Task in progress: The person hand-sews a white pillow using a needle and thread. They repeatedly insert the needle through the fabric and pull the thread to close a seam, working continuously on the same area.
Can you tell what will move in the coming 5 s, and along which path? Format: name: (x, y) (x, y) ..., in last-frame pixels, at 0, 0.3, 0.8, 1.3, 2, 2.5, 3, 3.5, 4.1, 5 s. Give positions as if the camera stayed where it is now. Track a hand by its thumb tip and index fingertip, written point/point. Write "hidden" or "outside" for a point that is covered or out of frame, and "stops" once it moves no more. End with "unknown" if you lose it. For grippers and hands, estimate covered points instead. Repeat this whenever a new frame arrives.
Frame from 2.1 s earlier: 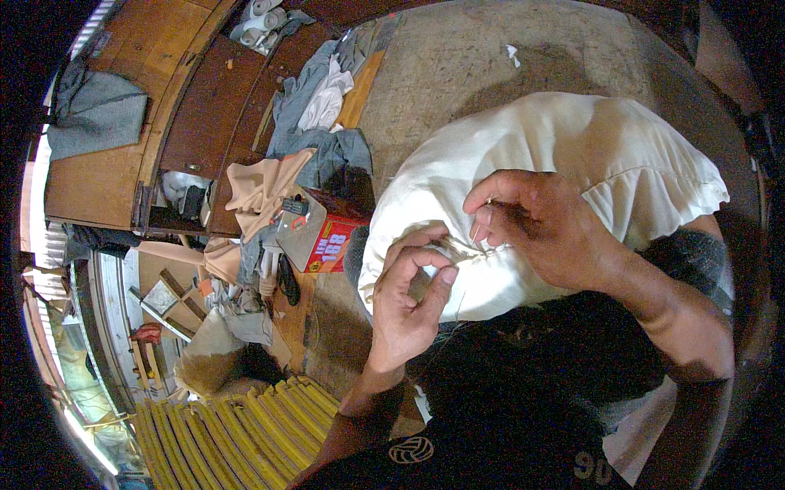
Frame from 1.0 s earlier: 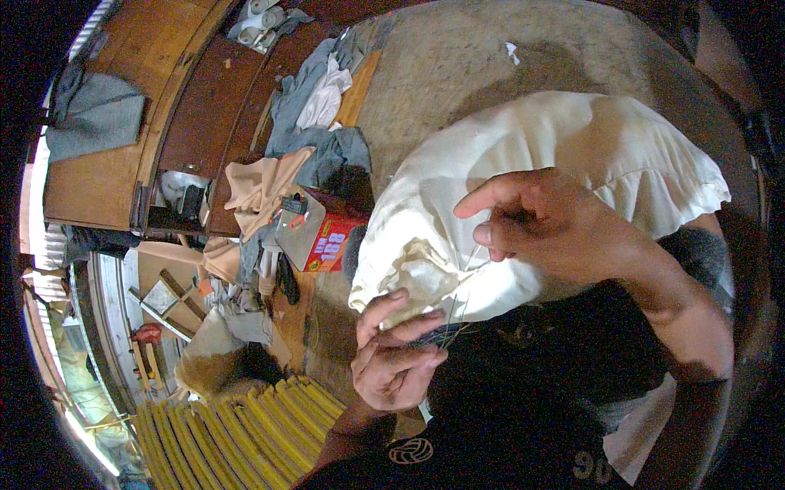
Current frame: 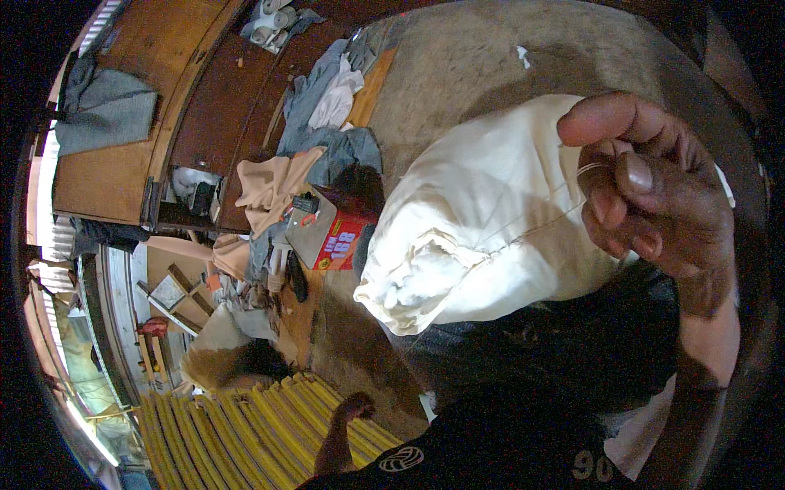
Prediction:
curved sewing needle with thread: (437, 371) (439, 366) (441, 358) (410, 412) (423, 359) (449, 349) (478, 238) (507, 161) (474, 240) (465, 239)
left hand: (372, 401)/(374, 402) (378, 394)/(373, 391) (428, 366)/(431, 357) (406, 410)/(408, 412) (394, 392)/(401, 356) (411, 348)/(411, 293) (442, 262)/(442, 241) (435, 278)/(442, 261) (445, 281)/(443, 270) (437, 270)/(438, 259)
right hand: (608, 159)/(535, 132) (567, 188)/(525, 163) (537, 213)/(506, 195) (533, 250)/(524, 222) (456, 384)/(439, 369) (482, 339)/(461, 331) (504, 229)/(485, 227) (573, 136)/(541, 131) (495, 229)/(491, 228) (484, 234)/(485, 230)

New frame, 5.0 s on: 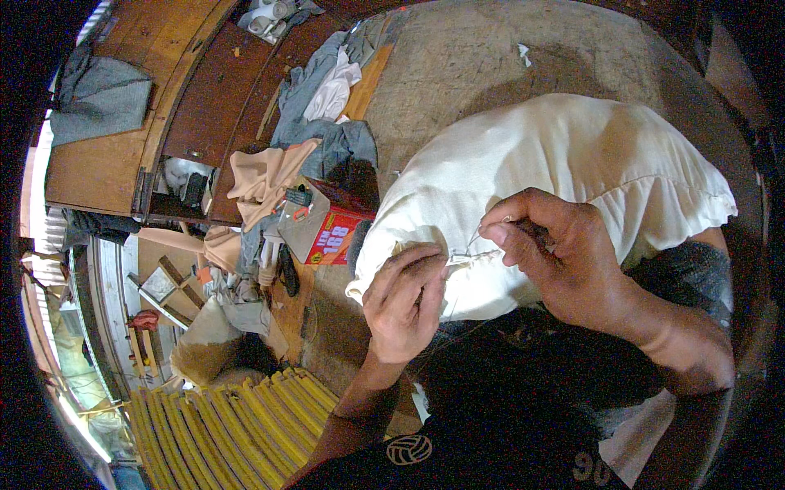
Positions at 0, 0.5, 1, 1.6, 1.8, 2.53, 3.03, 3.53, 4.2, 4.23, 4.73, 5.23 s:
white stuffed pillow: (540, 200) (538, 201) (541, 202) (537, 201) (536, 202) (540, 202) (541, 203) (538, 203) (542, 206) (542, 206) (548, 207) (527, 218)
curved sewing needle with thread: (473, 238) (469, 243) (465, 257) (467, 242) (463, 246) (469, 254) (465, 261) (461, 267) (466, 282) (466, 285) (400, 365) hidden
left hand: (439, 269)/(442, 257) (438, 270)/(439, 260) (440, 268)/(441, 261) (436, 269)/(434, 261) (435, 268)/(433, 261) (453, 289)/(449, 272) (445, 284)/(444, 273) (451, 279)/(447, 268) (457, 296)/(456, 290) (457, 298)/(456, 293) (357, 391)/(358, 378) (366, 371)/(371, 371)
right hand: (494, 233)/(494, 229) (494, 235)/(492, 234) (481, 242)/(486, 245) (489, 232)/(491, 234) (487, 234)/(489, 237) (488, 228)/(484, 235) (484, 230)/(480, 238) (480, 236)/(476, 243) (482, 237)/(473, 233) (482, 240)/(473, 234) (487, 247)/(473, 233) (617, 167)/(559, 146)

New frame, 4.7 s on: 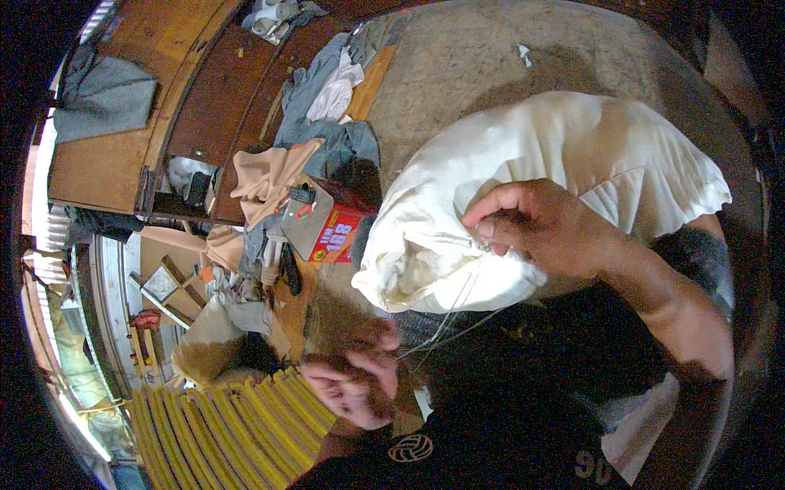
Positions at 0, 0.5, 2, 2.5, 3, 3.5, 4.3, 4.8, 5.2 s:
white stuffed pillow: (540, 195) (518, 197) (527, 194) (522, 198) (539, 191) (539, 191) (530, 193) stops
curved sewing needle with thread: (397, 356) hidden (404, 414) (389, 375) (425, 379) (452, 264) (454, 227) (445, 229) (439, 231)
left hand: (354, 383)/(356, 371) (364, 373)/(369, 372) (402, 417)/(403, 416) (386, 374)/(367, 358) (393, 405)/(357, 333) (406, 300)/(395, 252) (424, 265)/(427, 247) (422, 259)/(423, 244) (418, 261)/(419, 250)
right hand: (481, 236)/(467, 224) (601, 142)/(546, 128) (508, 251)/(491, 233) (508, 251)/(494, 225) (451, 390)/(433, 373) (488, 261)/(479, 255) (475, 221)/(475, 217) (469, 226)/(467, 220) (459, 227)/(459, 222)

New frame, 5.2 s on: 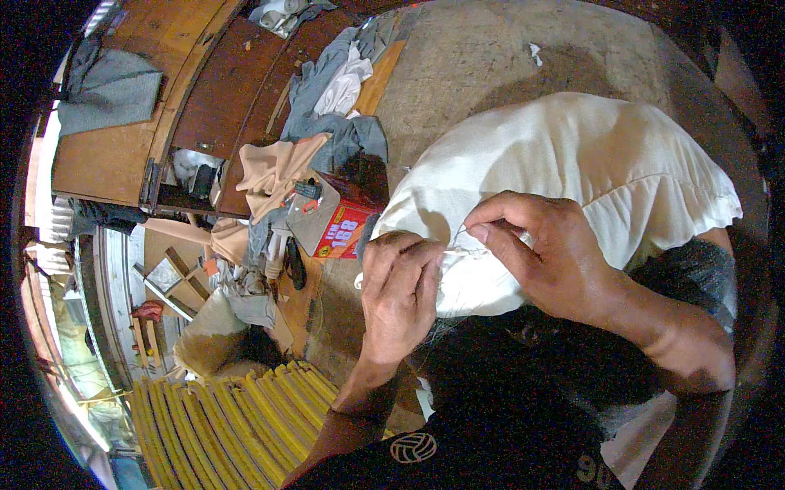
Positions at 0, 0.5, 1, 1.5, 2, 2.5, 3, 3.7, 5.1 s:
white stuffed pillow: (547, 197) (547, 200) (545, 200) (546, 199) (546, 199) (544, 199) (548, 202) (543, 202) (531, 206)
curved sewing needle with thread: (459, 233) (455, 243) (454, 246) (464, 249) (466, 253) (458, 260) (460, 259) (441, 347) (448, 346)
left hand: (435, 260)/(436, 250) (433, 261)/(436, 249) (433, 261)/(435, 251) (454, 283)/(447, 268) (450, 285)/(446, 276) (438, 274)/(435, 266) (450, 267)/(446, 260) (439, 367)/(429, 364) (445, 351)/(450, 351)
right hand: (479, 230)/(479, 224) (472, 231)/(474, 234) (473, 236)/(473, 238) (470, 226)/(473, 232) (470, 224)/(477, 231) (468, 227)/(477, 241) (465, 233)/(468, 243) (471, 232)/(465, 220) (546, 211)/(513, 187)

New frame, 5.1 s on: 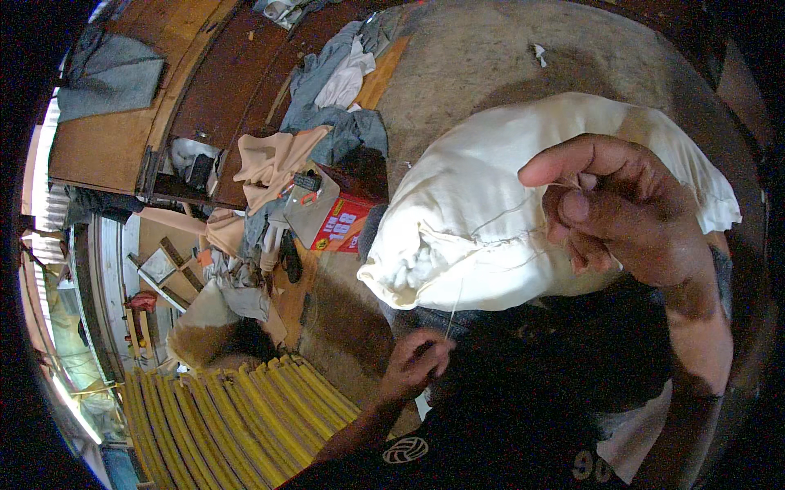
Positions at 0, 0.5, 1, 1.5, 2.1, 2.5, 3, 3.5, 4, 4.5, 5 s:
curved sewing needle with thread: (446, 342) (405, 419) (400, 400) (373, 350) (447, 358) (605, 144) (536, 187) (470, 223) (463, 221) (462, 226) (455, 241)
left hand: (443, 347)/(448, 347) (398, 419)/(403, 417) (397, 402)/(397, 398) (373, 353)/(375, 340) (418, 384)/(401, 336) (419, 363)/(418, 321) (402, 284)/(406, 262) (442, 253)/(443, 239) (438, 257)/(437, 249) (434, 254)/(435, 249) (426, 255)/(430, 246)
right hand: (560, 202)/(526, 178) (540, 250)/(524, 223) (543, 238)/(537, 221) (550, 236)/(552, 216) (466, 370)/(455, 353) (622, 195)/(609, 160) (568, 187)/(536, 158) (499, 217)/(484, 213) (492, 221)/(484, 216) (492, 221)/(484, 220) (477, 224)/(472, 232)

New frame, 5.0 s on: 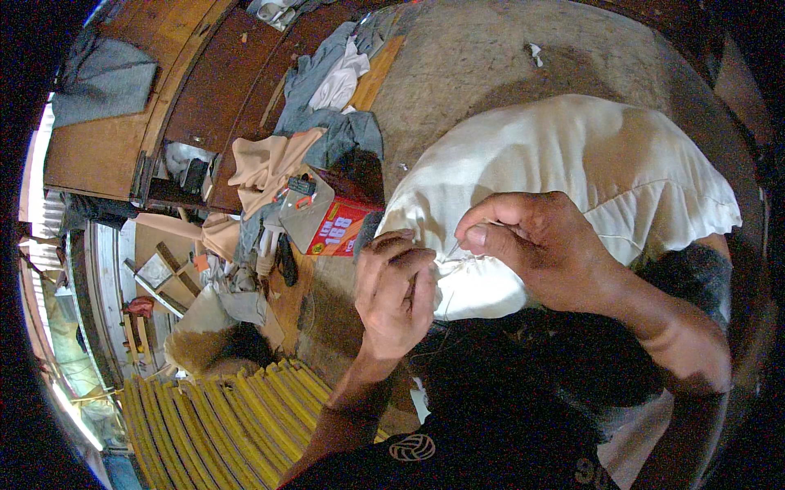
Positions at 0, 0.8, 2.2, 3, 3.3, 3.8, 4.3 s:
curved sewing needle with thread: (454, 250) (463, 226) (466, 240) (463, 262) (461, 265) (455, 264) (465, 282)
left hand: (425, 263)/(428, 254) (431, 262)/(430, 250) (435, 272)/(428, 260) (444, 279)/(438, 271) (445, 278)/(441, 272) (448, 270)/(443, 262) (455, 303)/(461, 294)
right hand: (477, 232)/(471, 239) (494, 220)/(485, 218) (482, 219)/(472, 231) (483, 223)/(476, 237) (480, 227)/(475, 245) (470, 251)/(463, 249) (480, 237)/(468, 223)

